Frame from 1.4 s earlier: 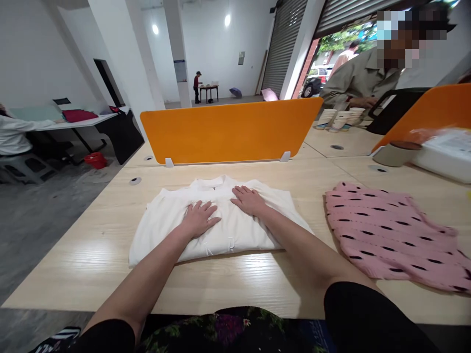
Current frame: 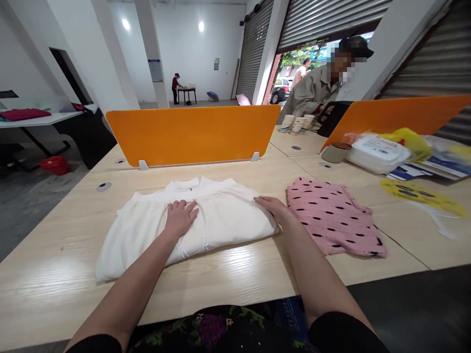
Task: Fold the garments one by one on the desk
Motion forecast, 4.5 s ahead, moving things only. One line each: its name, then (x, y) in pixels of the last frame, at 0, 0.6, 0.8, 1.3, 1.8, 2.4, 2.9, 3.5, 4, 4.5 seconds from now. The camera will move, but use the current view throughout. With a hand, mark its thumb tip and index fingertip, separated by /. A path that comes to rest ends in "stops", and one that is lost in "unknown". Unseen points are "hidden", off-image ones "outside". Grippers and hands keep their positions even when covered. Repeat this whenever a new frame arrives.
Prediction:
white shirt: (197, 222) (198, 223) (199, 221) (199, 223) (195, 221) (151, 230) (164, 230) (161, 253) (167, 248) (175, 258)
left hand: (195, 210)/(194, 203) (163, 206)/(157, 199) (160, 207)/(154, 199) (149, 207)/(146, 200) (198, 235)/(197, 221) (186, 248)/(190, 234) (171, 277)/(185, 263) (92, 294)/(88, 273) (118, 268)/(117, 253) (118, 284)/(114, 271)
right hand: (251, 199)/(252, 202) (251, 211)/(248, 209) (252, 211)/(248, 209) (252, 212)/(249, 210) (251, 211)/(251, 209) (124, 213)/(129, 210) (138, 238)/(145, 220) (149, 228)/(147, 212) (147, 228)/(146, 213) (185, 255)/(185, 241)

